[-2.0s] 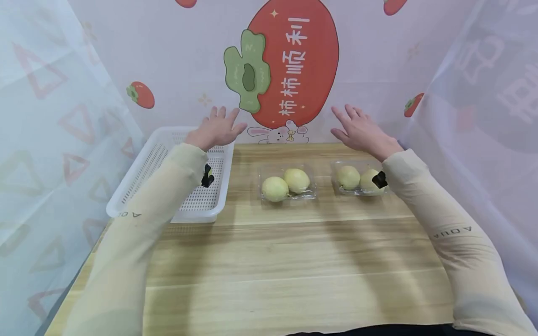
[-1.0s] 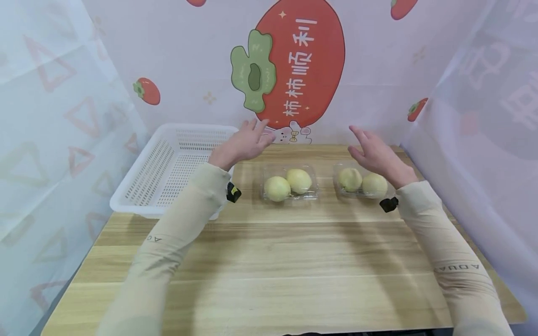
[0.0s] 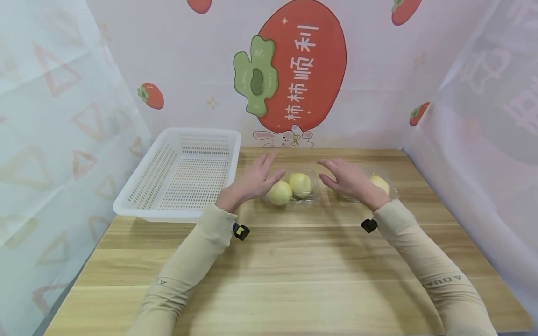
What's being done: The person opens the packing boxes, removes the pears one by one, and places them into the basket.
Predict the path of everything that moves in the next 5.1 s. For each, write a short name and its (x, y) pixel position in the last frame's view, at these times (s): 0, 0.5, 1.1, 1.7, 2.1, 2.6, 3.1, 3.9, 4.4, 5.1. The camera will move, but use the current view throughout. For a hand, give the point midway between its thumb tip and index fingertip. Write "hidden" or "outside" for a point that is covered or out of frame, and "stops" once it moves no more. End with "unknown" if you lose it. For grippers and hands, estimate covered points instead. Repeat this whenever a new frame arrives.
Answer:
left hand: (276, 161) (277, 171) (271, 179) (272, 186) (271, 189) (268, 189) (268, 189) (265, 187) stops
right hand: (316, 171) (307, 191) (304, 199) (301, 202) (303, 202) (306, 201) (305, 201) (306, 198) (306, 193) (308, 170)

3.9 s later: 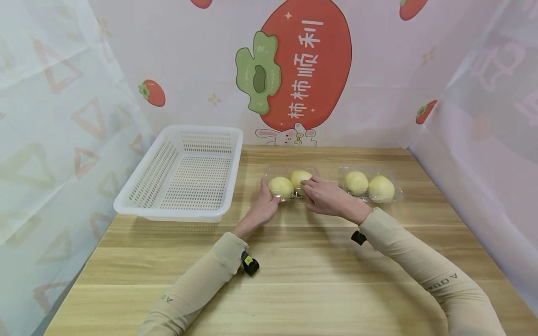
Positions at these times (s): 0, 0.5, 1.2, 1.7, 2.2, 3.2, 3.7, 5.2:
left hand: (267, 186) (264, 185) (263, 186) (263, 188) (263, 189) (264, 191) (263, 186) (263, 159)
right hand: (309, 198) (309, 193) (312, 170) (310, 156) (312, 146) (310, 159) (309, 166) (300, 173)

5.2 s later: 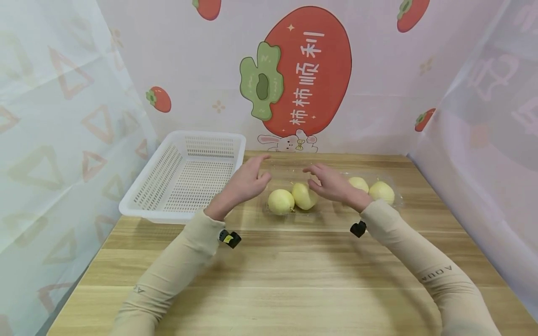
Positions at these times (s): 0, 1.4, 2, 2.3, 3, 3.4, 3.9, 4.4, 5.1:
yellow pear: (281, 202) (281, 202) (281, 202) (280, 202) (279, 201) (279, 200) (279, 199) (279, 197) (277, 189)
left hand: (265, 163) (193, 154) (171, 153) (161, 157) (153, 162) stops
right hand: (301, 177) (271, 190) (268, 197) (267, 199) (265, 200) (265, 200) (264, 199) (265, 196) (262, 185)

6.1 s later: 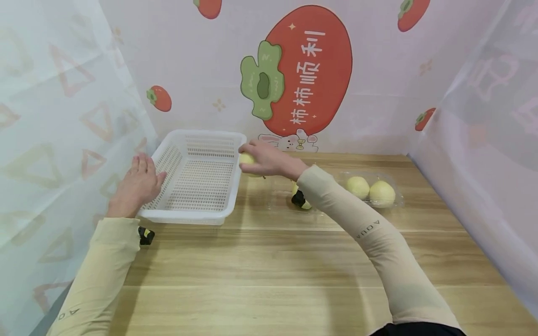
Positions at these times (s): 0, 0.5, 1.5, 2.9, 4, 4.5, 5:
yellow pear: (250, 163) (239, 156) (213, 147) (194, 160) (196, 174) stops
right hand: (234, 160) (224, 151) (198, 142) (180, 156) (177, 170) (183, 158) (177, 152)

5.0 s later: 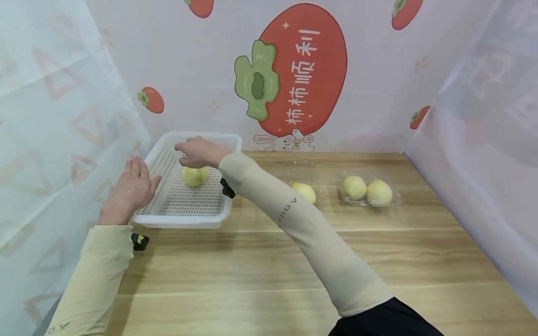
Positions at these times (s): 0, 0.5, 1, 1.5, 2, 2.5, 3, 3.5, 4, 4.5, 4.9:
right hand: (170, 154) (176, 156) (188, 158) (211, 169) (234, 174) (256, 178) (272, 185) (279, 190) (283, 195) (283, 200) (282, 202)

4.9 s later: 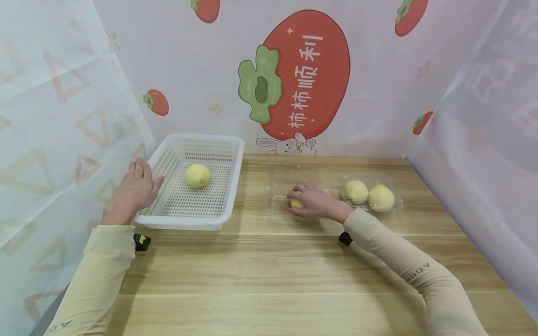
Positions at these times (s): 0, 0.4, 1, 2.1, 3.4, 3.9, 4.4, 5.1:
yellow pear: (302, 201) (302, 201) (300, 191) (272, 171) (228, 155) (219, 156) (219, 164) (221, 174)
right hand: (284, 205) (285, 204) (285, 193) (255, 173) (212, 154) (203, 155) (202, 165) (204, 170)

